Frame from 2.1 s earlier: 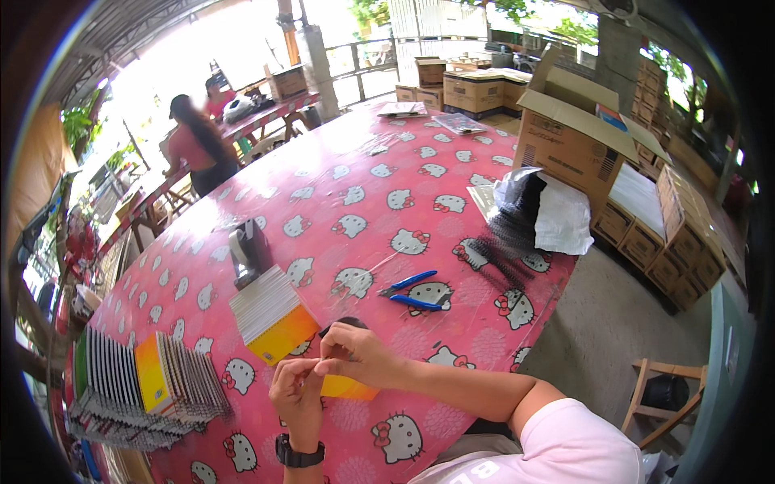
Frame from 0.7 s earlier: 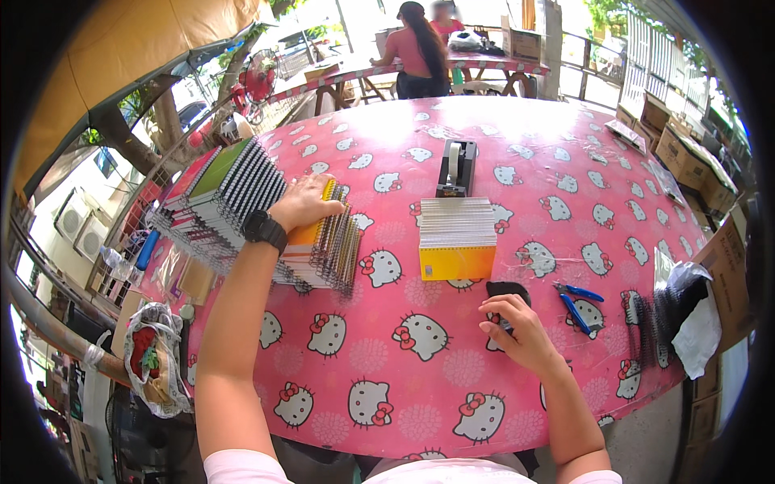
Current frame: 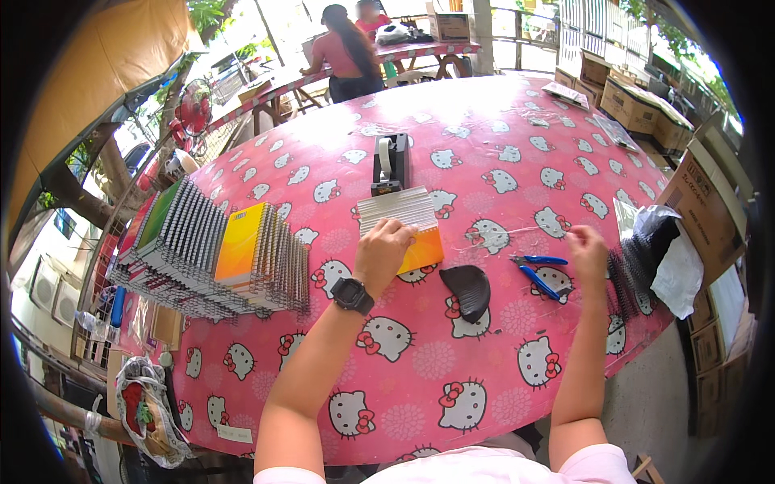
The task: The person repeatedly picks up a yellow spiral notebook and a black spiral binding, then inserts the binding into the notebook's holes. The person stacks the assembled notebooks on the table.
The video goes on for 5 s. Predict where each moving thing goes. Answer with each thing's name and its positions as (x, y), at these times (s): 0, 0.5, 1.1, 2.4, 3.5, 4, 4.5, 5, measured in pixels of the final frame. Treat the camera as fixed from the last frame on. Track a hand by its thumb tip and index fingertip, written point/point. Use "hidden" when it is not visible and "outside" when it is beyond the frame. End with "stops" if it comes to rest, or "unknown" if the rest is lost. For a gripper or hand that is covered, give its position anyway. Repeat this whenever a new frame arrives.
yellow spiral notebook: (409, 249) (413, 302) (399, 310) (404, 315) (403, 320) (406, 325) (413, 329) (430, 322)
black curved rubber pad: (466, 290) (466, 290) (466, 290) (466, 290) (460, 295) (454, 312) stops
black spiral binding coil: hidden hidden hidden (465, 307) (482, 347) (480, 339) (480, 346) (479, 339)
left hand: (412, 239)/(413, 230) (417, 300)/(421, 288) (413, 306)/(422, 294) (420, 316)/(426, 301) (440, 325)/(427, 315) (422, 332)/(417, 313) (428, 335)/(422, 289) (420, 318)/(408, 297)
right hand: (567, 237)/(571, 234) (595, 255)/(598, 252) (545, 231)/(540, 214) (451, 310)/(444, 296) (453, 322)/(453, 283) (454, 320)/(446, 311) (455, 327)/(446, 315) (462, 315)/(452, 308)

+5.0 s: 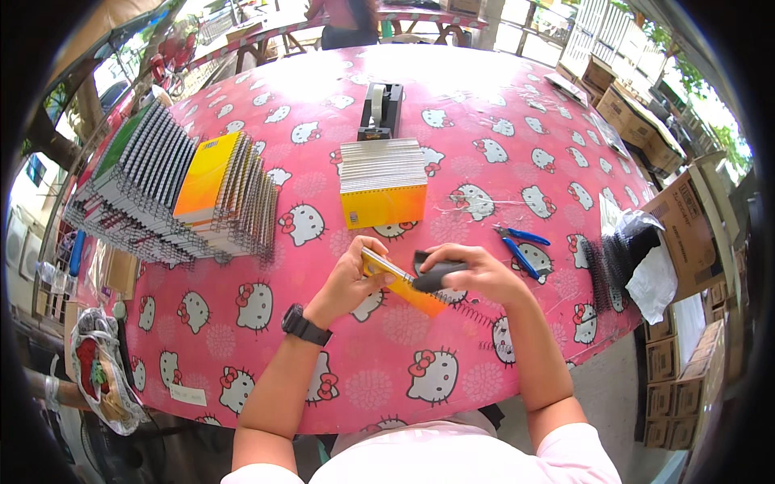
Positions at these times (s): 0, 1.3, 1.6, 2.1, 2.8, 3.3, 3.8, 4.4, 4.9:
yellow spiral notebook: (404, 283) (415, 292) (419, 289) (416, 299) (426, 301) (403, 283) (202, 173) (209, 175) (209, 175)
black curved rubber pad: (437, 272) (433, 260) (453, 256) (443, 260) stops
black spiral binding coil: (458, 307) (432, 295) (425, 274) (438, 291) (442, 277) (419, 260) (178, 172) hidden hidden
left hand: (392, 277)/(382, 254) (403, 283)/(392, 266) (396, 267)/(397, 255) (404, 265)/(402, 258) (420, 270)/(418, 259) (397, 248)/(386, 238) (181, 203)/(164, 194) (309, 211)/(297, 187) (388, 189)/(390, 176)
right hand: (443, 279)/(430, 271) (424, 274)/(428, 254) (429, 275)/(436, 239) (418, 275)/(419, 255) (423, 274)/(436, 266) (426, 275)/(422, 244) (412, 285)/(412, 255) (508, 350)/(516, 319) (500, 304)/(503, 300)

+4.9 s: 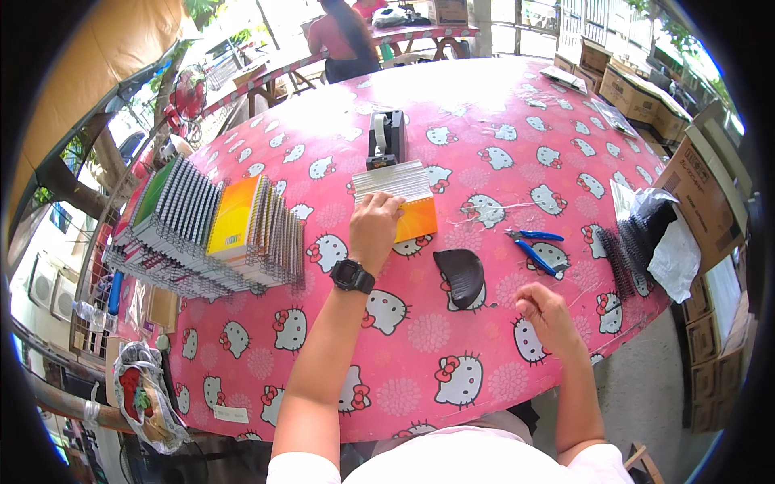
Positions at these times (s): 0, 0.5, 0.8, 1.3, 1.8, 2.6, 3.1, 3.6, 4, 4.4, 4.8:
yellow spiral notebook: (402, 219) (388, 297) (393, 306) (399, 304) (401, 305) (400, 305) (401, 303) (392, 303) (392, 302) (393, 302) (377, 314)
black spiral binding coil: hidden (462, 278) (455, 289) (456, 293) (458, 295) (461, 296) (456, 295) (459, 296) (458, 296) (467, 296) (445, 275)
left hand: (401, 211)/(400, 198) (391, 292)/(390, 283) (410, 303)/(403, 300) (414, 304)/(407, 298) (416, 304)/(407, 299) (418, 302)/(408, 299) (418, 302)/(410, 296) (426, 302)/(424, 291) (430, 301)/(427, 293) (435, 296)/(428, 292) (412, 292)/(403, 288)
right hand: (516, 305)/(520, 301) (453, 281)/(443, 263) (445, 298)/(436, 284) (446, 305)/(437, 288) (450, 301)/(441, 286) (451, 303)/(440, 291) (447, 306)/(435, 275) (448, 301)/(440, 284) (449, 295)/(445, 273) (553, 270)/(568, 230) (542, 260)/(550, 227)

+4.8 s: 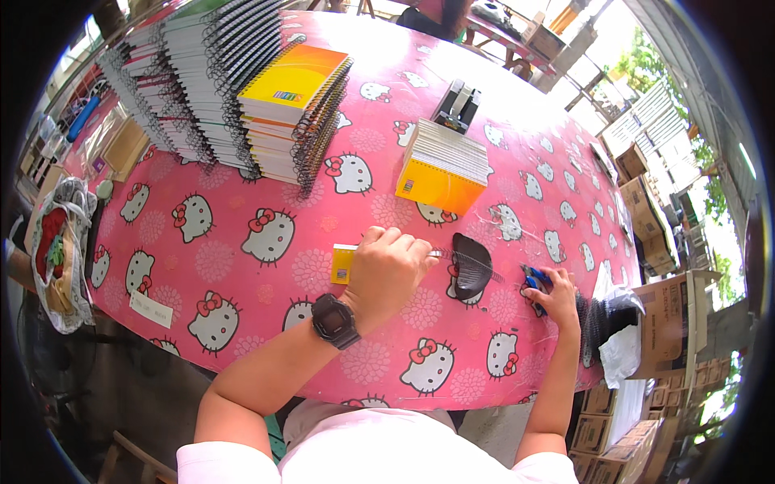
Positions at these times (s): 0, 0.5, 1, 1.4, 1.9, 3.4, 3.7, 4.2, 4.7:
yellow spiral notebook: (383, 264) (369, 256) (368, 255) (380, 257) (385, 275) (406, 263) (403, 259) (420, 262) (429, 270)
black curved rubber pad: (470, 265) (470, 265) (470, 265) (470, 265) (470, 265) (466, 270) (439, 257) (466, 254) (458, 256)
blue-handled cutting pliers: (535, 286) (452, 267) (426, 265) (532, 248) (542, 288) stops
black spiral binding coil: (472, 261) (449, 236) (448, 235) (456, 238) (463, 312) (464, 299) (459, 296) (468, 291) (466, 297)
left hand: (430, 260)/(424, 252) (416, 245)/(409, 236) (414, 245)/(408, 237) (426, 256)/(427, 241) (434, 298)/(433, 286) (440, 291)/(448, 222) (433, 289)/(441, 210) (411, 260)/(399, 234) (419, 269)/(407, 242)
right hand: (526, 293)/(544, 270) (447, 278)/(457, 255) (434, 274)/(443, 257) (531, 249)/(538, 243) (487, 285)/(495, 248) (487, 269)/(453, 264) (456, 259)/(438, 256) (479, 260)/(456, 251) (479, 262)/(453, 253)

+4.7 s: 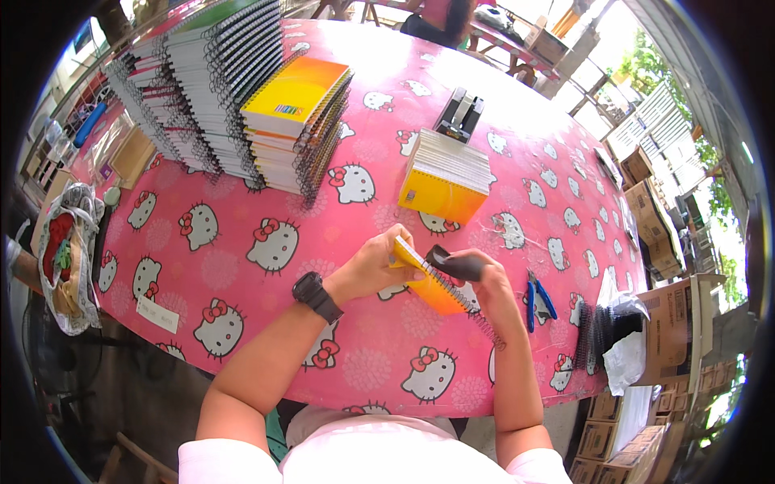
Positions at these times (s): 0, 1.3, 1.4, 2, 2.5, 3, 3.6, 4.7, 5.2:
yellow spiral notebook: (429, 277) (424, 293) (424, 292) (427, 297) (427, 297) (427, 297) (417, 284) (434, 292) (446, 283)
black curved rubber pad: (457, 264) (446, 263) (446, 261) (432, 262) (432, 262) (432, 262) (453, 259) (456, 269) (472, 256)
black spiral binding coil: (465, 304) (459, 299) (459, 299) (448, 293) (444, 294) (448, 312) (444, 296) (460, 318) (476, 290)
left hand: (419, 276)/(407, 250) (418, 278)/(418, 266) (418, 277)/(418, 265) (424, 292)/(425, 280) (423, 292)/(431, 280) (406, 289)/(416, 277) (395, 271)/(403, 252) (416, 259)/(420, 249) (419, 256)/(418, 251)
right hand: (477, 269)/(452, 261) (459, 271)/(445, 256) (454, 269)/(451, 252) (436, 302)/(447, 288) (436, 301)/(444, 291) (458, 294)/(443, 258) (445, 290)/(461, 250) (470, 276)/(443, 264) (461, 273)/(475, 244)

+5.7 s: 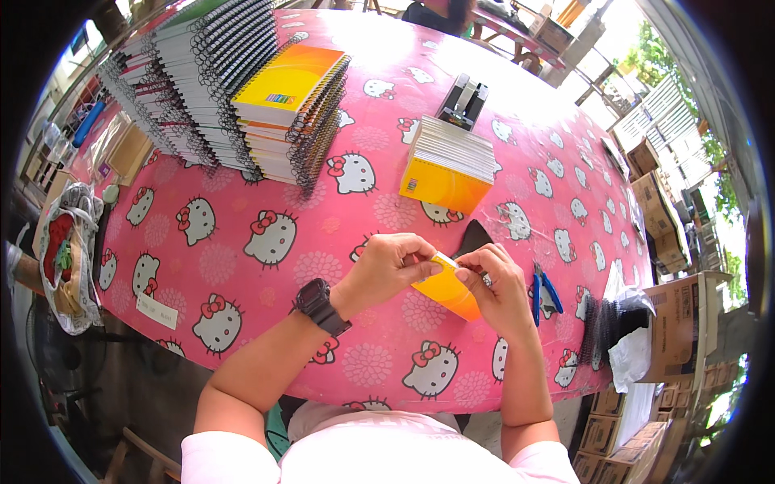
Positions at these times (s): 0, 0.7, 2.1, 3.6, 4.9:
yellow spiral notebook: (449, 287) (447, 284) (445, 292) (480, 226) (477, 237)
black curved rubber pad: (475, 242) (475, 242) (468, 252) (463, 274) (463, 274)
black spiral binding coil: (480, 277) (473, 274) (459, 293) (494, 206) (489, 217)
left hand: (435, 266)/(431, 258) (434, 265)/(430, 257) (417, 262)/(422, 256) (463, 187)/(457, 177) (474, 209)/(466, 197)
right hand: (455, 276)/(463, 266) (454, 274)/(463, 262) (470, 281)/(470, 242) (493, 204)/(501, 188) (484, 216)/(493, 204)

